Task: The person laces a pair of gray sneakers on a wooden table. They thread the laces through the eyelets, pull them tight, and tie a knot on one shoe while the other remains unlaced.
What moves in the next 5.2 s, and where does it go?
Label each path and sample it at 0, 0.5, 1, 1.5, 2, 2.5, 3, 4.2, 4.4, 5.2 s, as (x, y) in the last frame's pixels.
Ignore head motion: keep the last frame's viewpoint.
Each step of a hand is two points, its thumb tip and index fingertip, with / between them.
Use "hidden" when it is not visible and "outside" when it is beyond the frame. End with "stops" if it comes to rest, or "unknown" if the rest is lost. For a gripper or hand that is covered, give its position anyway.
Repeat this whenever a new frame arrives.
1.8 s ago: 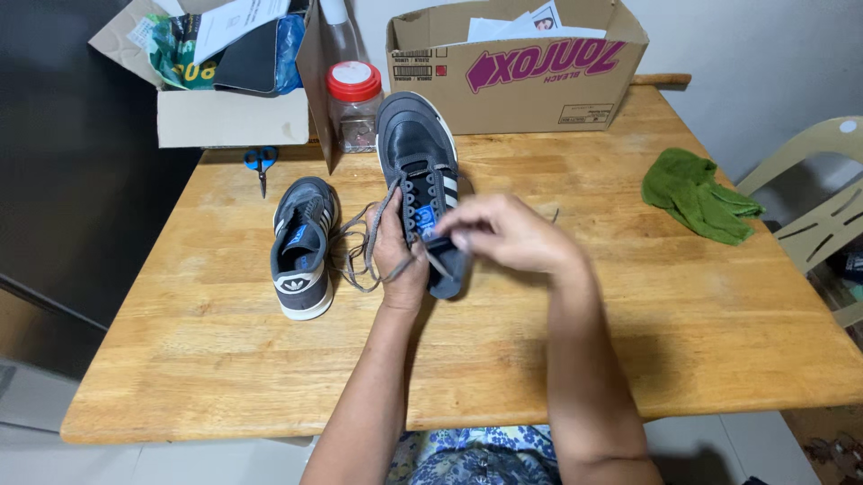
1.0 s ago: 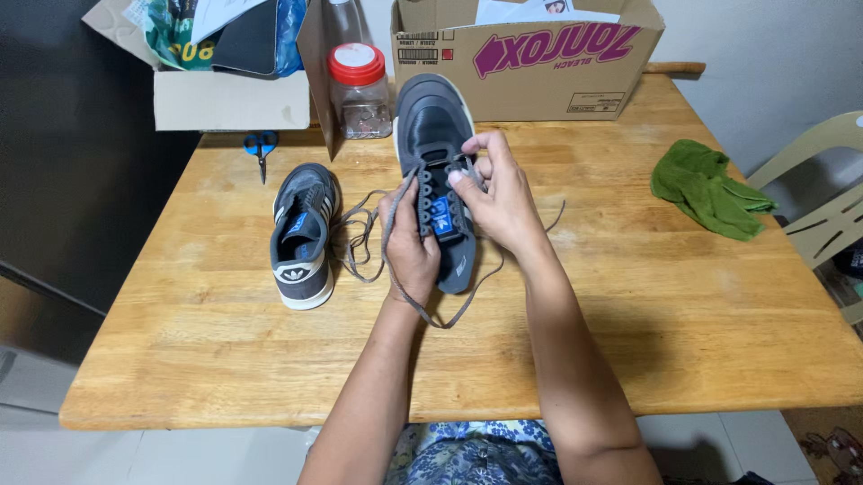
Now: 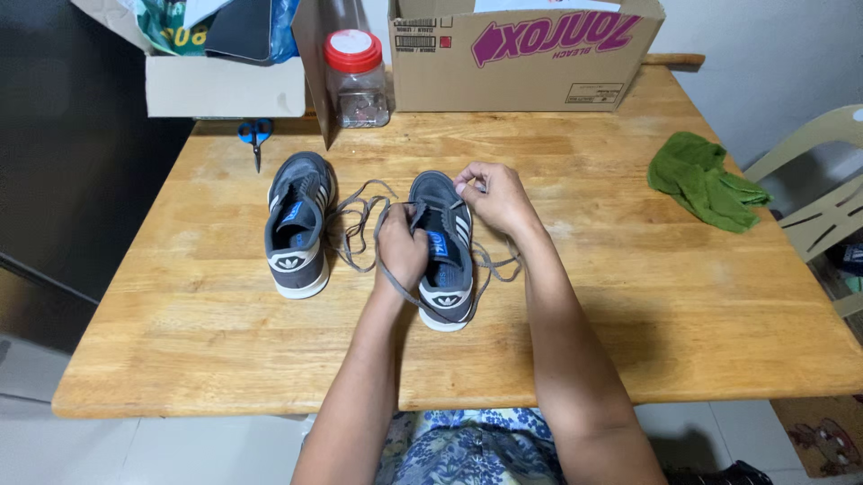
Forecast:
gray shoelace: (456, 205) (425, 224) (430, 166) (460, 147) (454, 215) (426, 196) (429, 204) (448, 151) (464, 173) (474, 161)
left hand: (417, 227)/(413, 209) (446, 183)/(439, 162) (417, 118)/(420, 113) (445, 113)/(451, 99) (429, 198)/(416, 197) (409, 206)/(406, 200) (389, 194)/(395, 205) (419, 137)/(430, 129) (455, 151)/(462, 139) (469, 198)/(478, 189)
right hand: (458, 190)/(459, 186) (454, 169)/(448, 164) (451, 165)/(451, 162) (465, 100)/(465, 116) (446, 175)/(451, 172) (435, 197)/(444, 193) (441, 197)/(447, 191) (464, 156)/(461, 145) (448, 155)/(446, 150) (505, 111)/(507, 116)

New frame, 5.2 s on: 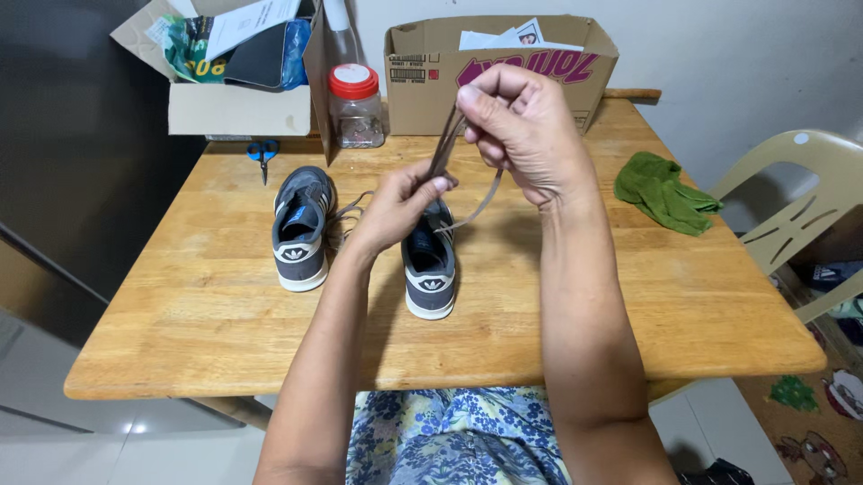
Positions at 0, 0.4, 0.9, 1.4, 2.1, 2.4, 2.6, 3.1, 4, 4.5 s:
gray shoelace: (446, 145) (447, 142) (467, 140) (460, 205) (440, 174) (417, 176) (420, 184) (442, 208) (449, 202) (451, 206)
left hand: (445, 184)/(453, 178) (426, 147)/(441, 153) (422, 159)/(438, 164) (426, 174)/(425, 183) (407, 173)/(412, 186) (339, 150)/(348, 166) (370, 164)/(365, 155) (401, 184)/(399, 190) (437, 194)/(434, 182) (438, 190)/(433, 186)
right hand: (463, 95)/(466, 101) (470, 125)/(464, 102) (536, 119)/(534, 94) (450, 151)/(451, 154) (458, 168)/(465, 165) (458, 180)/(465, 179) (455, 178)/(462, 175) (451, 180)/(460, 176) (443, 175)/(447, 174) (446, 171)/(450, 170)

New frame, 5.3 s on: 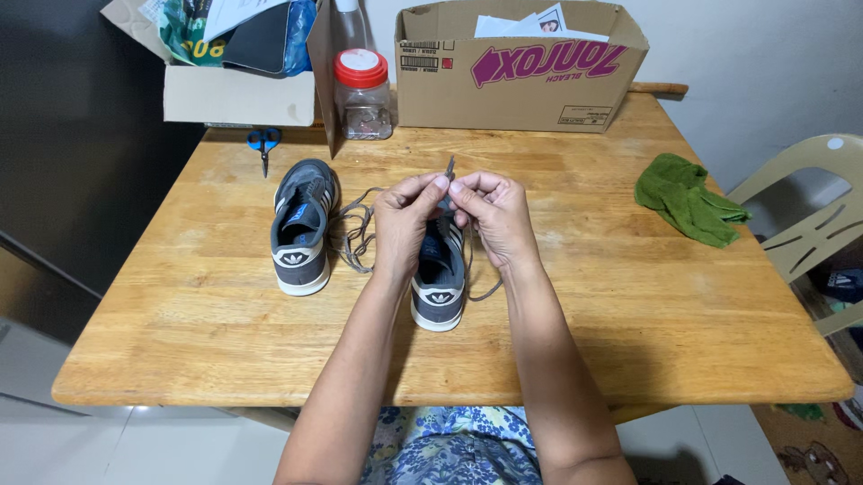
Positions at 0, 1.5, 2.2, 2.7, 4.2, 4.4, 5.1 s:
gray shoelace: (452, 195) (451, 187) (476, 137) (496, 133) (467, 148) (463, 141) (474, 136)
left hand: (442, 182)/(446, 177) (409, 170)/(411, 193) (444, 146)/(440, 172) (466, 140)/(463, 160) (441, 163)/(444, 180) (431, 157)/(436, 173) (458, 113)/(463, 135)
right hand: (454, 186)/(452, 189) (528, 141)/(522, 151) (518, 125)/(506, 146) (550, 134)/(537, 150) (491, 165)/(480, 178) (489, 163)/(477, 176) (475, 173)/(472, 188)

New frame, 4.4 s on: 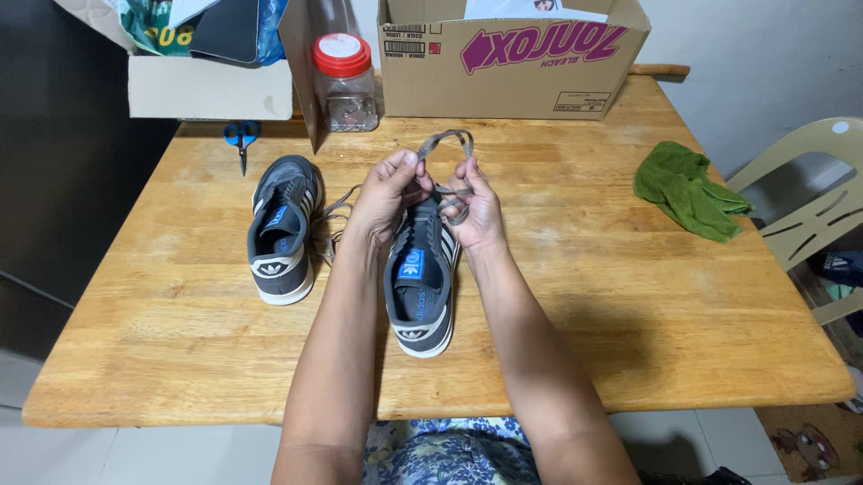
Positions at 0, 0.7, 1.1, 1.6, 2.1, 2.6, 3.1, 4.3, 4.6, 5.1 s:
gray shoelace: (448, 136) (457, 133) (449, 149) (448, 152) (435, 147) (435, 131) (433, 135) (430, 149) (429, 149) (424, 162)
left hand: (412, 155)/(418, 173) (438, 109)/(444, 133) (444, 117)/(448, 142) (446, 127)/(449, 153) (421, 114)/(428, 137) (402, 104)/(414, 128) (401, 102)/(415, 126) (360, 108)/(375, 127) (367, 101)/(384, 123) (409, 95)/(420, 119)
right hand: (476, 159)/(464, 173) (462, 170)/(458, 187) (453, 182)/(450, 196) (438, 176)/(441, 189) (439, 176)/(435, 192) (456, 162)/(446, 181) (454, 167)/(445, 182) (518, 178)/(499, 177) (508, 176)/(490, 180) (472, 183)/(462, 192)

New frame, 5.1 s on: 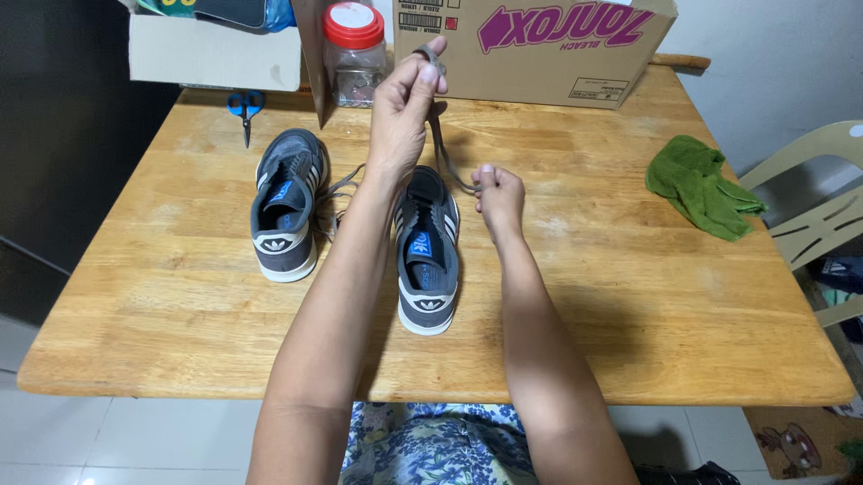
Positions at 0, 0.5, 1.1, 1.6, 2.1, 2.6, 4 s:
gray sneaker with white stripes: (426, 251) (426, 251) (425, 248) (430, 165) (431, 150) (428, 149) (450, 141)
gray shoelace: (440, 139) (470, 132) (437, 164) (444, 123) (444, 123) (425, 127) (404, 126)
left hand: (432, 66)/(441, 92) (467, 97)/(468, 97) (433, 211)/(400, 186) (419, 184)/(392, 115) (419, 182)/(414, 126) (412, 150)/(400, 149) (445, 174)/(393, 112)
right hand: (484, 165)/(474, 174) (471, 151)/(472, 159) (433, 192)/(451, 183) (456, 152)/(465, 126) (434, 170)/(454, 123) (443, 173)/(445, 128) (471, 172)/(460, 148)

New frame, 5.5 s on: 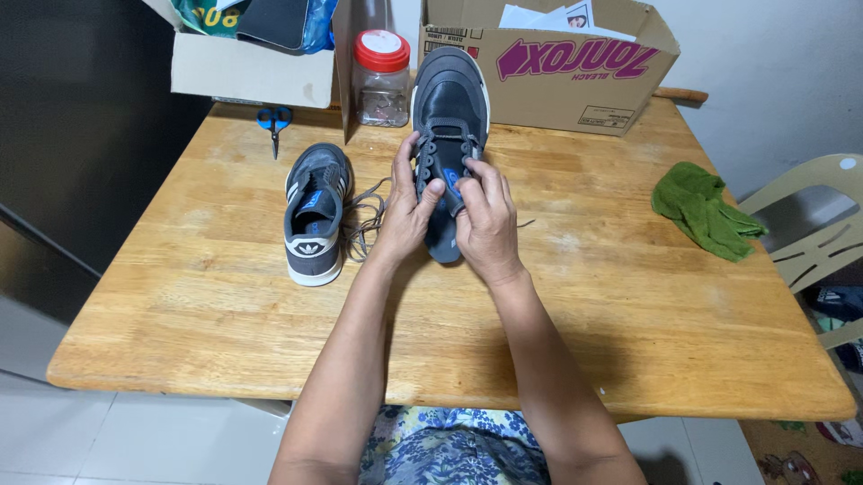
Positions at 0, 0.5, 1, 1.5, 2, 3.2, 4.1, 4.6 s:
gray sneaker with white stripes: (448, 152) (437, 151) (451, 155) (466, 160) (471, 160) (475, 161) (484, 165) (489, 165)
gray shoelace: (448, 136) (448, 136) (448, 136) (483, 155) (474, 147) (506, 153) (509, 158) (516, 162)
left hand: (443, 177)/(411, 132) (456, 235)/(456, 228) (445, 174)/(464, 175) (466, 178)/(468, 165) (471, 178)/(476, 163) (476, 180)/(473, 164) (483, 177)/(479, 163) (495, 171)/(489, 157)
right hand: (466, 202)/(459, 185) (461, 210)/(466, 202) (460, 225)/(459, 215) (488, 181)/(484, 165) (487, 156)/(492, 157) (505, 168)/(508, 163) (509, 163)/(509, 171) (516, 163)/(509, 176)

